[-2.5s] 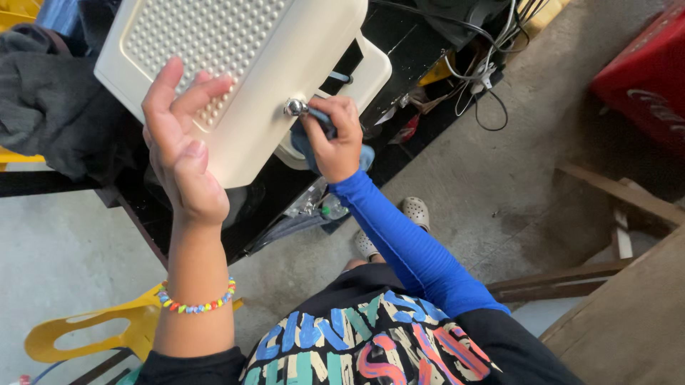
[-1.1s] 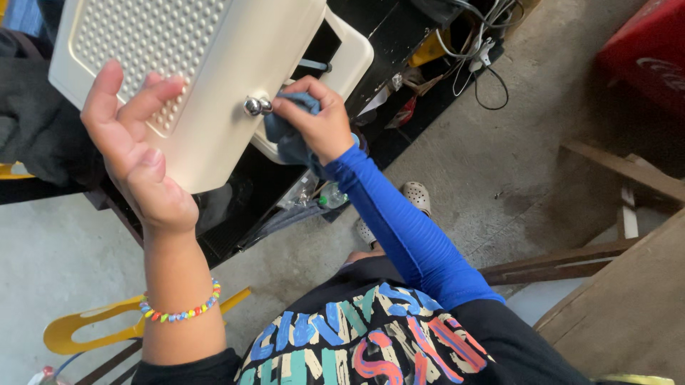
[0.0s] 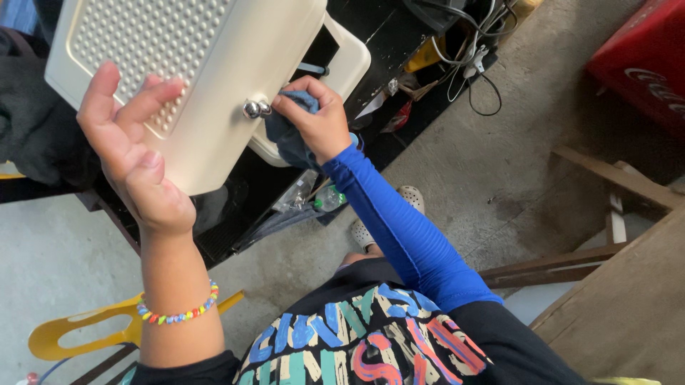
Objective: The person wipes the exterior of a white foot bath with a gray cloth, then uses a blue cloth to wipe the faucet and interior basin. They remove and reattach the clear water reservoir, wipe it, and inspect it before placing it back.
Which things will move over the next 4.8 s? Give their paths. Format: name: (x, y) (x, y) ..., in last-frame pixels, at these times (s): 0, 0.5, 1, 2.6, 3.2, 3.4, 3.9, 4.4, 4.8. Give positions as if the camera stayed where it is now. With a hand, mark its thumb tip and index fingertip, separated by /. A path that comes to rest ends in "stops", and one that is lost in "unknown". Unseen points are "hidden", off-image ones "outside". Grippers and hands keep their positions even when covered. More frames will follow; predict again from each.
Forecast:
blue cloth: (287, 130) (294, 129) (343, 146) (329, 125) (382, 199) (403, 209) (410, 206) (407, 214) (357, 163)
left hand: (155, 154)/(113, 75) (153, 157)/(110, 78) (165, 156)/(124, 72) (209, 131)/(207, 98) (359, 216)/(354, 200) (359, 212)/(350, 205) (383, 237)/(371, 213) (380, 208)/(383, 211) (319, 143)/(335, 140)
right hand: (273, 101)/(278, 99) (283, 100)/(290, 93) (282, 161)/(284, 152) (329, 128)/(336, 116) (426, 186)/(429, 184) (457, 193)/(466, 177) (448, 198)/(442, 185) (407, 187)/(407, 163) (406, 218)/(408, 185)

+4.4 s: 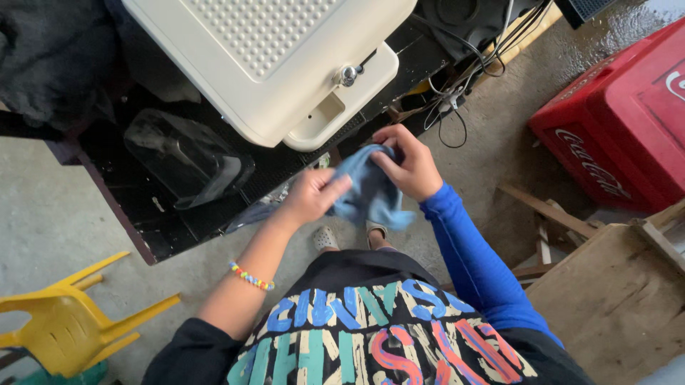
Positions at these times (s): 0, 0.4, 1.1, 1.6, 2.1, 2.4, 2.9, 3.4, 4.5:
blue cloth: (369, 187) (323, 142) (325, 140) (311, 138) (304, 133) (299, 129) (313, 133) (329, 172) (338, 134)
left hand: (345, 179)/(345, 184) (290, 114)/(305, 116) (305, 102)/(300, 101) (247, 56)/(237, 52) (236, 45)/(230, 45) (232, 44)/(228, 48) (274, 129)/(272, 135) (306, 203)/(303, 206) (323, 162)/(320, 135)
right hand: (374, 160)/(377, 140) (363, 196)/(367, 169) (374, 192)/(377, 169) (371, 193)/(374, 171) (371, 190)/(377, 172) (385, 190)/(392, 173) (326, 174)/(329, 152) (362, 145)/(348, 135) (313, 61)/(315, 48)

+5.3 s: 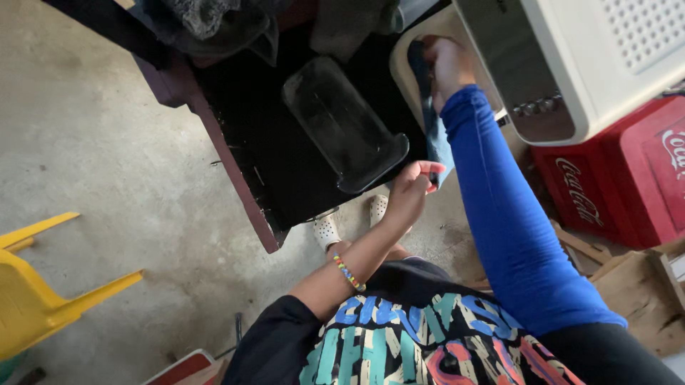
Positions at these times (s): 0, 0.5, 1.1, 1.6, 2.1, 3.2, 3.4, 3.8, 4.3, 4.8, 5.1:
blue cloth: (435, 134) (434, 166) (451, 107) (462, 134) (460, 124) (447, 118) (457, 131) (453, 120) (444, 116) (446, 117) (457, 116)
left hand: (425, 178)/(441, 170) (440, 192)/(456, 193) (440, 155)/(446, 124) (449, 126)/(448, 89) (453, 145)/(454, 119) (452, 210)/(469, 207) (454, 215)/(469, 221) (444, 176)/(453, 158) (442, 170)/(447, 144) (444, 175)/(450, 149) (458, 182)/(465, 155)
right hand: (435, 48)/(429, 49) (437, 101)/(431, 99) (469, 42)/(468, 29) (468, 65)/(482, 35) (446, 49)/outside (435, 140)/(408, 101) (455, 157)/(433, 123) (454, 61)/(449, 43) (443, 44)/(439, 17) (435, 43)/(425, 22) (434, 45)/(423, 32)

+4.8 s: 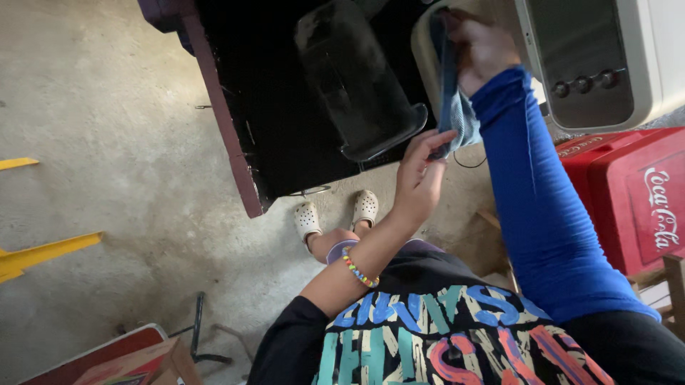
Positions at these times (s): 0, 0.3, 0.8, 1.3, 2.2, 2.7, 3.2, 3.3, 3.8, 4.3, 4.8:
blue cloth: (455, 107) (465, 109) (449, 177) (455, 178) (406, 179) (440, 187) (461, 182) (479, 164) (517, 159) (519, 122) (502, 136)
left hand: (443, 162)/(455, 136) (455, 172)/(467, 145) (483, 235)/(499, 216) (465, 230)/(481, 223) (414, 211)/(426, 217) (421, 218)/(433, 225) (432, 168)/(440, 143) (432, 168)/(435, 146) (421, 188)/(417, 164) (424, 193)/(423, 169) (422, 195)/(422, 180)
right hand: (458, 34)/(452, 11) (454, 37)/(447, 22) (456, 121)/(444, 113) (480, 144)/(468, 123) (430, 135)/(423, 97) (466, 193)/(488, 156) (477, 200)/(474, 200) (501, 175)/(499, 177) (471, 155)/(497, 132) (501, 138)/(516, 117) (477, 141)/(499, 121)

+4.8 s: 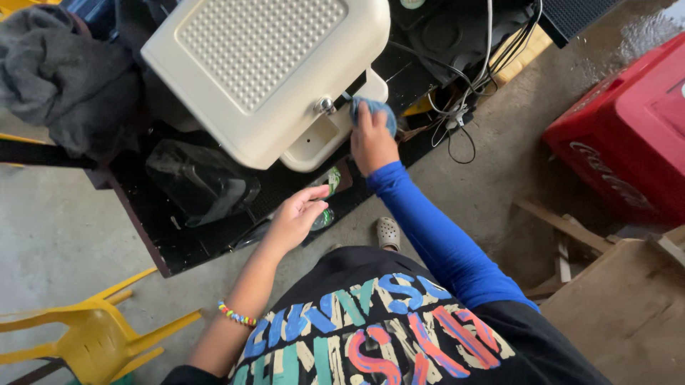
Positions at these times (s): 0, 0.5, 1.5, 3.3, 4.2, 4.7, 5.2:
blue cloth: (375, 113) (359, 125) (363, 145) (288, 118) (323, 202) (316, 179) (304, 203)
left hand: (323, 205)/(327, 189) (324, 213)/(329, 198) (311, 238)/(319, 227) (284, 116)/(277, 106) (307, 192)/(303, 178) (322, 200)/(320, 193) (284, 211)/(283, 207)
right hand: (356, 131)/(360, 104) (318, 119)/(315, 107) (334, 96)/(330, 69) (290, 82)/(288, 72) (295, 89)/(276, 55) (299, 91)/(281, 50) (317, 177)/(314, 164)

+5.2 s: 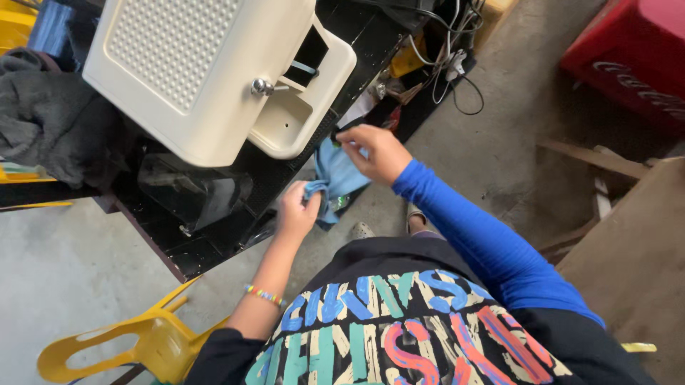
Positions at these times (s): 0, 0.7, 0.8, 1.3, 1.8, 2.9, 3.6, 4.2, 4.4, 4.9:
blue cloth: (336, 176) (257, 178) (250, 182) (265, 181) (277, 175) (315, 120) (307, 134) (321, 149) (312, 156) (324, 149)
steam wand with white tab: (280, 88) (252, 111) (254, 141) (250, 140) (256, 130) (273, 142) (273, 150) (274, 148) (267, 151) (265, 153)
small metal nozzle sleeve: hidden hidden hidden (275, 143) (336, 149) (314, 159) (338, 157) (342, 172) stops
left hand: (317, 190)/(315, 186) (219, 183)/(213, 184) (221, 186)/(217, 186) (225, 183)/(221, 184) (228, 182)/(225, 178) (274, 157)/(266, 144) (297, 161)/(293, 159) (299, 159)/(292, 151) (295, 162)/(289, 154) (295, 153)/(294, 149)
right hand: (341, 142)/(333, 128) (257, 129)/(253, 113) (264, 151)/(261, 135) (276, 149)/(288, 142) (338, 159)/(342, 152) (289, 152)/(281, 126) (310, 154)/(314, 142) (316, 174)/(321, 160) stops

